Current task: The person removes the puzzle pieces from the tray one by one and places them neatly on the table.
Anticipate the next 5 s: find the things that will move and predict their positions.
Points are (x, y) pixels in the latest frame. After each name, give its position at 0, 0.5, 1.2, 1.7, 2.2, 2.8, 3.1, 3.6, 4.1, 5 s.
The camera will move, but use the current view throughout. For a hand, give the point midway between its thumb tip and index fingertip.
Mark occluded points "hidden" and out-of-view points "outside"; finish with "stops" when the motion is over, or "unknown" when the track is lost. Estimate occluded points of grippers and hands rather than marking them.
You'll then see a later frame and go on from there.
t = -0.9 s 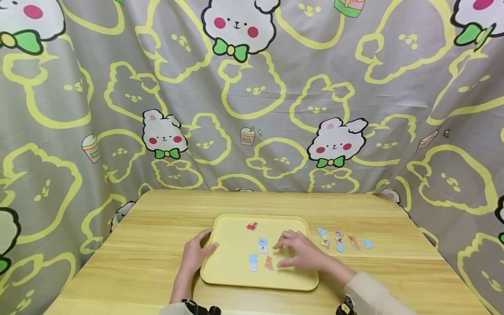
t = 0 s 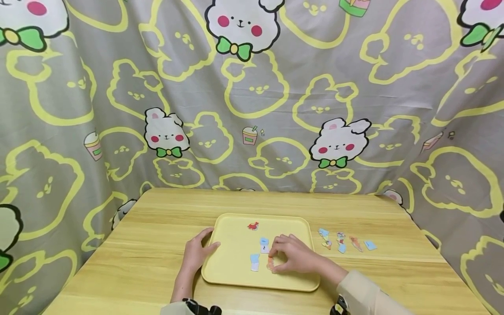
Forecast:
orange puzzle piece: (270, 263) (271, 258) (274, 251) (283, 251) (297, 251) (315, 253) (324, 255) (331, 258) (331, 262) (330, 262)
right hand: (271, 267) (271, 261) (274, 254) (285, 254) (298, 255) (316, 257) (325, 258) (332, 261) stops

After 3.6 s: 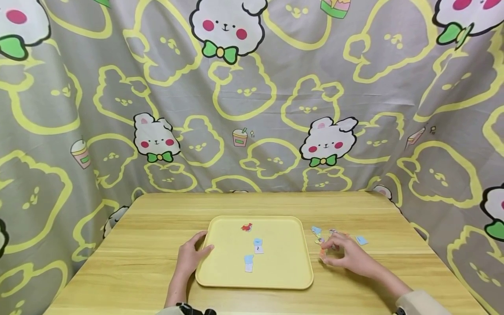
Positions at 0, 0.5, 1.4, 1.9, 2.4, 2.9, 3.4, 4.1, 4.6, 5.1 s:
plain blue and white puzzle piece: (248, 263) (248, 263) (248, 263) (248, 263) (248, 263) (248, 263) (248, 263) (249, 263) (249, 255) (252, 253)
right hand: (324, 258) (323, 263) (323, 260) (308, 256) (277, 257) (255, 266) (248, 267) (249, 266) (249, 259) (253, 257)

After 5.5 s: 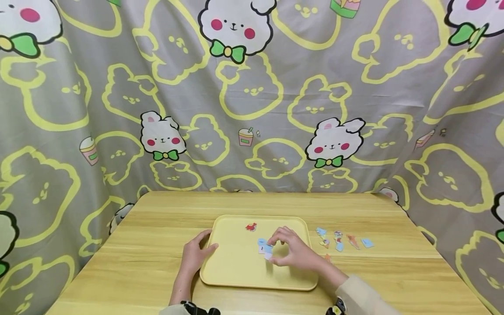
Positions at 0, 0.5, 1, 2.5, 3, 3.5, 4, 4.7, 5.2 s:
plain blue and white puzzle piece: (268, 252) (284, 252) (300, 253) (345, 258) stops
right hand: (269, 256) (285, 255) (300, 256) (346, 263) (345, 266) (345, 264) (346, 264) (326, 252) (294, 245)

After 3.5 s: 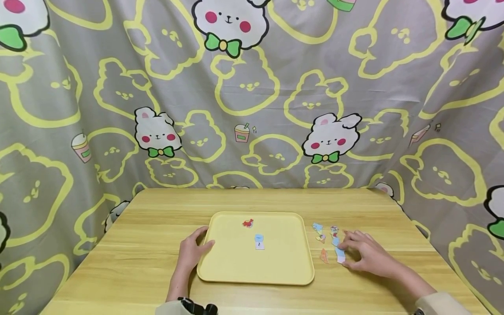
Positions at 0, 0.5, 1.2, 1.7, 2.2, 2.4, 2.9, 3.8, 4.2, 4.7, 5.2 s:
blue and white puzzle piece with dark mark: (259, 242) (259, 242) (259, 242) (259, 242) (259, 242) (259, 242) (258, 242) (262, 237) (265, 235) (272, 235) (289, 237)
right hand: (341, 259) (342, 259) (323, 247) (291, 241) (269, 242) (263, 244) (257, 245) (261, 241) (264, 237) (271, 238) (289, 240)

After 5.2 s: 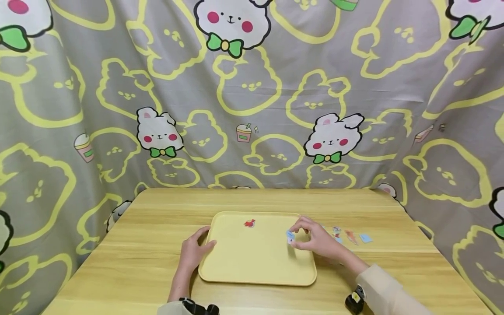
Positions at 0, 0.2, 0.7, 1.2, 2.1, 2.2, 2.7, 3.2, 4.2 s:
blue and white puzzle piece with dark mark: (291, 238) (298, 239) (318, 242) (336, 247) (360, 254) (360, 255) (359, 257) stops
right hand: (291, 240) (299, 241) (318, 244) (337, 249) (361, 257) (361, 257) (359, 260) (360, 262) (354, 247)

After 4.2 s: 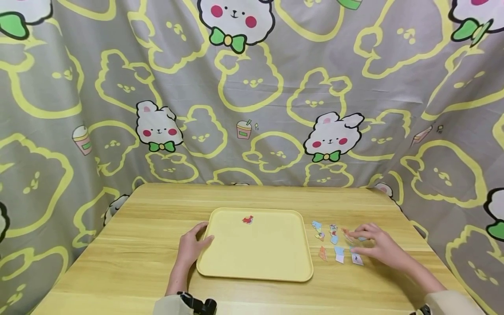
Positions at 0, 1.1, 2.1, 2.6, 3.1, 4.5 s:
right hand: (351, 244) (298, 229) (258, 223) (250, 227) stops

